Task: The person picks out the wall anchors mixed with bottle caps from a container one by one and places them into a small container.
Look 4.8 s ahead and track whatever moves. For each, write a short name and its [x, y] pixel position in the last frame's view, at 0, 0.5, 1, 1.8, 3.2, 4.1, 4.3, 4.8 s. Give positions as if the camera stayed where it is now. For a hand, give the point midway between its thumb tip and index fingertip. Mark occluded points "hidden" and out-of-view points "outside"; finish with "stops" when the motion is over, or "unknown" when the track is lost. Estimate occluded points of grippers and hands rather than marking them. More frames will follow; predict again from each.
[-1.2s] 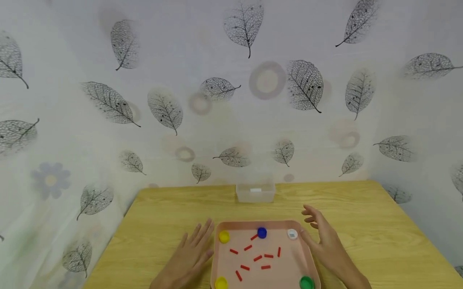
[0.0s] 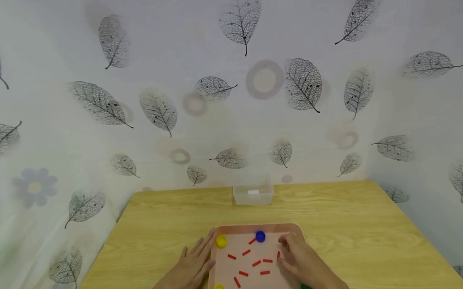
red wall anchor: [278, 256] [278, 256] [279, 256] [280, 252] [273, 212] [257, 192] [255, 188] [248, 183]
right hand: [278, 251] [278, 258] [278, 260] [280, 253] [273, 213] [258, 194] [255, 191] [248, 184]

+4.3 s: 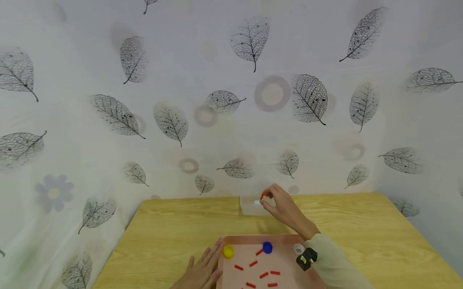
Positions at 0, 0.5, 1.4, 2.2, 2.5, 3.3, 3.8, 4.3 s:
red wall anchor: [262, 197] [255, 192] [249, 195] [252, 201] stops
right hand: [262, 200] [255, 193] [248, 197] [249, 195] [253, 194] [269, 217] [278, 233] [274, 246]

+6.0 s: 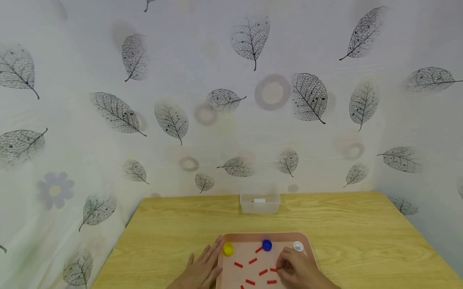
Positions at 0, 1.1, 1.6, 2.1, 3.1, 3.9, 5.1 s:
red wall anchor: [274, 270] [274, 258] [275, 247] [276, 233] [269, 205] [259, 192] [254, 194]
right hand: [279, 271] [279, 262] [279, 250] [279, 237] [271, 209] [261, 194] [257, 196]

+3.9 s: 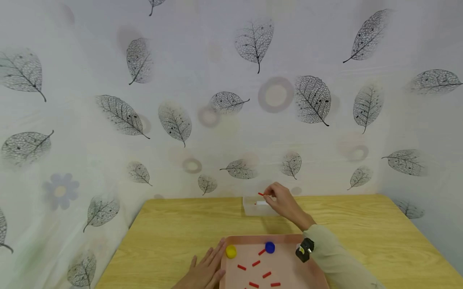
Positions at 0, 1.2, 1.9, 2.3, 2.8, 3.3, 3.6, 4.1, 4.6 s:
red wall anchor: [262, 194] [257, 196] [259, 203] stops
right hand: [264, 197] [260, 198] [261, 197] [264, 201] [269, 213] [276, 233] [278, 246] [274, 264] [274, 278]

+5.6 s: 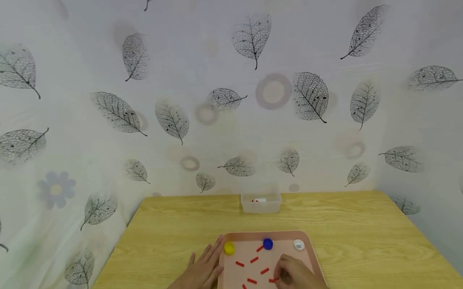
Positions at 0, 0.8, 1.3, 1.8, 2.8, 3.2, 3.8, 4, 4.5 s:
red wall anchor: [273, 280] [275, 265] [277, 241] [272, 221] [266, 195] [262, 188] [263, 191] [262, 192] [262, 198]
right hand: [276, 283] [279, 267] [278, 245] [275, 225] [267, 198] [265, 191] [265, 192] stops

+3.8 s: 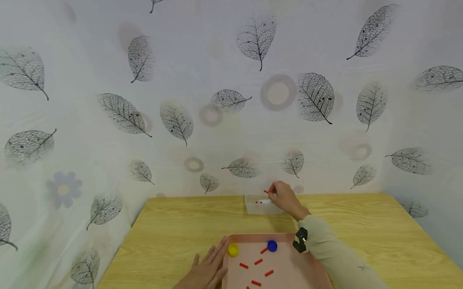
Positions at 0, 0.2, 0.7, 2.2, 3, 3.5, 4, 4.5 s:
red wall anchor: [267, 192] [267, 193] [266, 199] [279, 201] stops
right hand: [269, 194] [269, 196] [269, 196] [281, 220] [271, 246] [268, 260] [273, 272] [271, 273]

